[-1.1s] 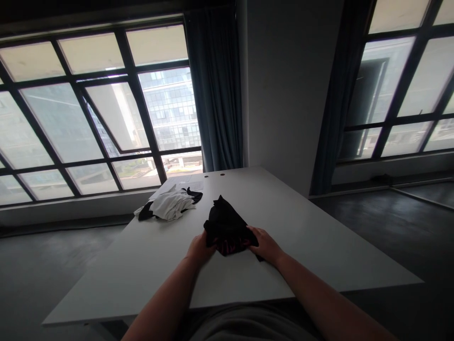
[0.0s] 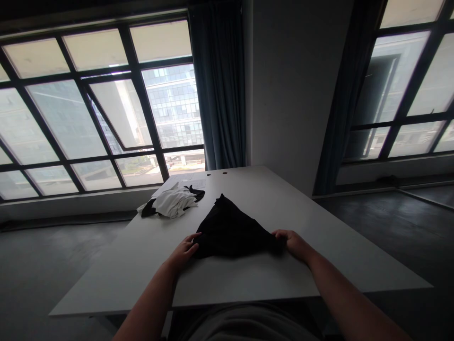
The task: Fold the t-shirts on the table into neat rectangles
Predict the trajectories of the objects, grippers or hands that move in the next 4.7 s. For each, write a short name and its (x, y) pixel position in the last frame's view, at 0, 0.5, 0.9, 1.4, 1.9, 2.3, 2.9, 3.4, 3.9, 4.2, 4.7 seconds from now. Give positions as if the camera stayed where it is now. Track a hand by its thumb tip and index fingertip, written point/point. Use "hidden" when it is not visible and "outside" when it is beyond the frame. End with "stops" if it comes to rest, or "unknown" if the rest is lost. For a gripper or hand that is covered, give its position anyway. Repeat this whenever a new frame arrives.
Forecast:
black t-shirt with pink lettering: (231, 233) (226, 245) (226, 243) (226, 244) (239, 252) (233, 250) (229, 252) (236, 252) (234, 251) (240, 250) (240, 250)
left hand: (199, 246)/(203, 248) (195, 233)/(193, 246) (213, 220)/(208, 212) (191, 222)/(191, 224) (212, 240)/(210, 242) (214, 235)/(210, 223) (196, 233)/(195, 226) (212, 250)/(221, 235) (196, 236)/(198, 227) (199, 234)/(201, 234) (199, 233)/(199, 227)
right hand: (279, 243)/(276, 243) (285, 237)/(277, 239) (247, 221)/(247, 219) (263, 226)/(263, 225) (271, 243)/(277, 247) (250, 228)/(249, 220) (257, 227)/(256, 232) (258, 233)/(253, 217) (268, 227)/(264, 222) (287, 222)/(286, 219) (279, 222)/(281, 220)

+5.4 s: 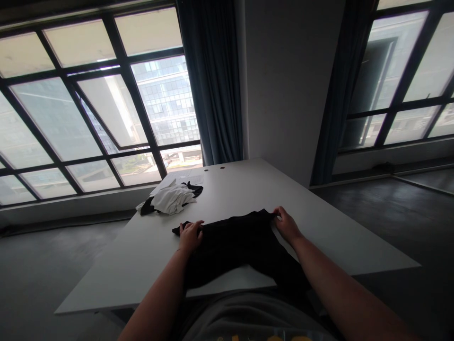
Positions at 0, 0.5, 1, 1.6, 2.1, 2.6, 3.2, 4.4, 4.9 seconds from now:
black t-shirt with pink lettering: (237, 243) (237, 244) (234, 243) (233, 244) (236, 240) (236, 242) (233, 242) (233, 243) (217, 241)
left hand: (199, 232)/(203, 224) (201, 230)/(204, 222) (196, 229)/(197, 225) (185, 224)/(186, 223) (180, 223)/(181, 222) (185, 225)/(181, 222) (192, 229)/(190, 227) (209, 239)/(205, 225) (190, 215)/(191, 213)
right hand: (273, 216)/(273, 215) (270, 216)/(269, 222) (266, 218)/(262, 223) (263, 226)/(257, 220) unknown

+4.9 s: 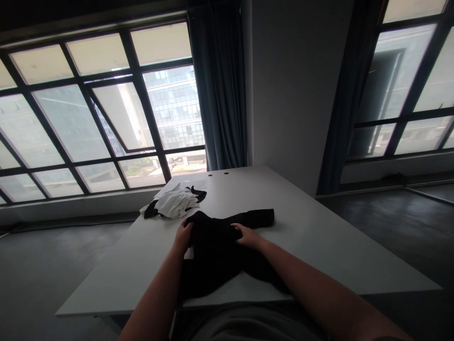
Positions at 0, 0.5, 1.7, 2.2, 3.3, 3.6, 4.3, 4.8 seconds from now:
black t-shirt with pink lettering: (220, 248) (202, 248) (219, 247) (226, 236) (241, 243) (236, 234) (232, 237) (231, 238)
left hand: (193, 220)/(195, 218) (191, 206)/(194, 205) (203, 227)/(198, 217) (198, 222)/(196, 224) (207, 236)/(201, 238) (194, 208)/(192, 207) (214, 217)/(210, 212) (182, 230)/(179, 225)
right hand: (234, 243)/(229, 225) (203, 209)/(202, 209) (242, 233)/(237, 224) (264, 199)/(262, 198) (295, 186)/(296, 187) (289, 191)/(288, 191) (259, 215)/(260, 210) (289, 215)/(293, 214)

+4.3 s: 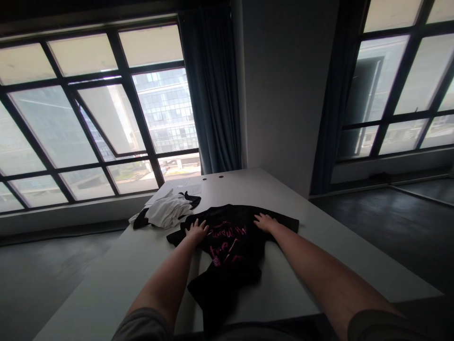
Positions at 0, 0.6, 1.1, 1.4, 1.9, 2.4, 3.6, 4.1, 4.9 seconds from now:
black t-shirt with pink lettering: (228, 246) (228, 247) (227, 247) (228, 249) (227, 250) (229, 244) (230, 221) (231, 220) (234, 219)
left hand: (209, 226)/(205, 221) (175, 241)/(172, 237) (156, 239)/(156, 240) (173, 237)/(173, 234) (210, 240)/(206, 229) (211, 227)/(208, 221) (204, 209)/(207, 208) unknown
right hand: (256, 222)/(257, 216) (286, 221)/(290, 219) unknown

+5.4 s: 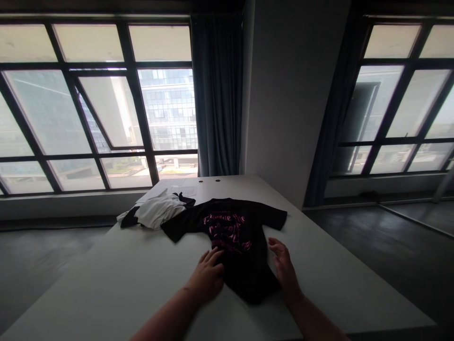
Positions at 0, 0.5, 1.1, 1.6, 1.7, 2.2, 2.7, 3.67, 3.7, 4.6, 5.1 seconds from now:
black t-shirt with pink lettering: (233, 239) (233, 244) (233, 244) (235, 244) (232, 244) (226, 256) (229, 258) (228, 270) (228, 272) (228, 266) (228, 265)
left hand: (218, 283)/(226, 276) (219, 271)/(222, 271) (238, 275)/(239, 272) (204, 255)/(212, 251) (194, 252)/(202, 247) (189, 286)/(191, 287) (197, 294)/(205, 272) (164, 299)/(159, 312) (165, 299)/(161, 311) (209, 264)/(206, 252) (184, 233)/(181, 229)
right hand: (275, 257)/(270, 250) (254, 287)/(251, 285) (260, 272)/(261, 275) (264, 270)/(274, 279) (266, 269)/(277, 279) (278, 267)/(283, 277) (282, 311)/(280, 304) unknown

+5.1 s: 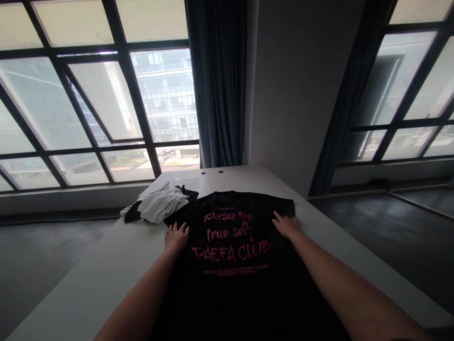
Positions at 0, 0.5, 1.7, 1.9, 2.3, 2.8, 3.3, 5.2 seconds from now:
black t-shirt with pink lettering: (233, 258) (239, 258) (240, 249) (241, 247) (241, 253) (241, 253) (244, 251) (241, 248)
left hand: (188, 227)/(184, 223) (180, 226)/(178, 221) (186, 223)/(187, 217) (186, 223)/(187, 218) (186, 222)/(186, 217) (203, 209)/(202, 212) (224, 199)/(219, 195) (211, 240)/(210, 242)
right hand: (274, 218)/(277, 211) (290, 210)/(294, 209) (294, 213)/(294, 211) (294, 213)/(295, 212) (295, 213)/(296, 211) (302, 214)/(304, 216) (302, 211)/(300, 211) (301, 207)/(302, 208)

